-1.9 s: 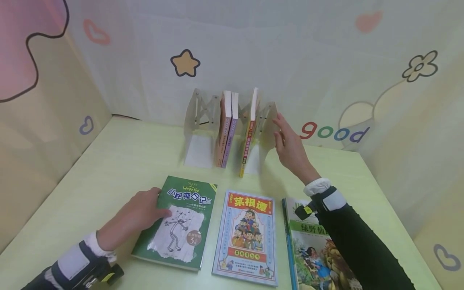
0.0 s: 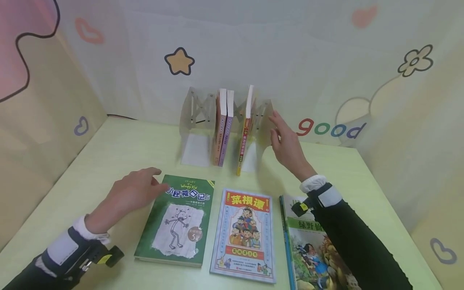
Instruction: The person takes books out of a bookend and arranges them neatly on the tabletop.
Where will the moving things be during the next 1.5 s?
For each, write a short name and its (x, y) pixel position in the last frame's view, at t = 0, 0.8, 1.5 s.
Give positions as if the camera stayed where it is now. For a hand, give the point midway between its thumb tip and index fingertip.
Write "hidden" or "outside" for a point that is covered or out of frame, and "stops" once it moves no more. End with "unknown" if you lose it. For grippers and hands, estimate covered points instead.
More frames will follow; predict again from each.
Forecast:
left hand: (172, 177) (215, 123) (224, 103)

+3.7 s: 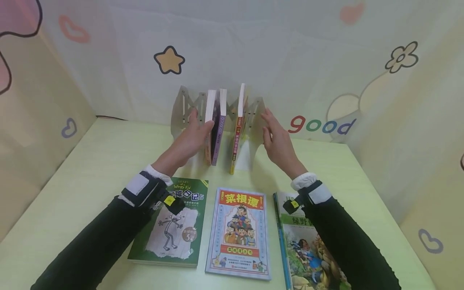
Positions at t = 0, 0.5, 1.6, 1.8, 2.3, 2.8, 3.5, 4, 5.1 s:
pink and white illustrated book: (210, 125) (208, 134) (200, 151) (196, 150) (175, 146) (165, 150) (178, 174) (192, 180) (222, 189)
left hand: (209, 117) (212, 137) (197, 154) (191, 153) (163, 150) (142, 154) (153, 158) (169, 162) (206, 163)
right hand: (262, 123) (262, 123) (262, 123) (262, 123) (262, 123) (262, 123) (263, 124) (270, 131) (239, 174)

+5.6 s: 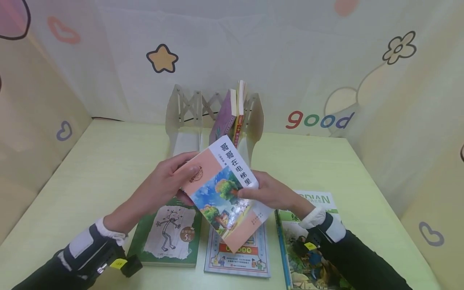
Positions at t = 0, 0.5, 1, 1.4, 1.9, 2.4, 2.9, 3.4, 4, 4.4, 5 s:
pink and white illustrated book: (227, 193) (236, 183) (250, 166) (234, 172) (212, 185) (196, 195) (185, 200) (177, 203) (165, 202) (155, 202) (148, 204)
left hand: (208, 161) (203, 158) (182, 162) (166, 162) (168, 168) (180, 177) (180, 179) (174, 181) (160, 178) (151, 177) (145, 179)
right hand: (237, 184) (250, 173) (263, 159) (250, 166) (230, 177) (215, 185) (206, 189) (200, 195) (209, 184) (233, 163) (262, 125)

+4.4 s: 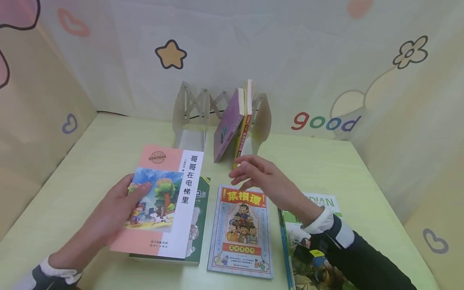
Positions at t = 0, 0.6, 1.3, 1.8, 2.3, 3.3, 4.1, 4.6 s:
pink and white illustrated book: (160, 200) (154, 201) (147, 202) (156, 205) (164, 207) (173, 214) stops
left hand: (157, 175) (151, 176) (147, 177) unknown
right hand: (240, 163) (270, 125) (265, 114) stops

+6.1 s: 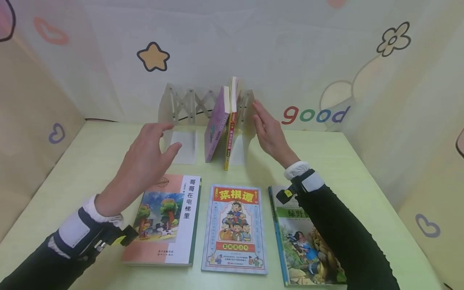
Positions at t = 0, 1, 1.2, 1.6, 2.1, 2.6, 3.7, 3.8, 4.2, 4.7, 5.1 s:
yellow book with red spine: (231, 124) (231, 124) (231, 124) (231, 124) (231, 124) (231, 124) (230, 124) (230, 124) (231, 125) (235, 128) (239, 132)
left hand: (183, 137) (175, 102) (171, 98) (170, 99) (169, 99) stops

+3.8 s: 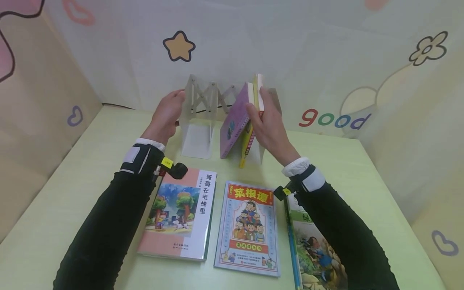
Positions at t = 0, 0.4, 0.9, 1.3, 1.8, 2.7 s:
yellow book with red spine: (252, 122) (253, 123) (257, 127) (261, 131) (275, 131) (295, 132)
right hand: (255, 100) (261, 103) (269, 111) (276, 115) (301, 114) (334, 114)

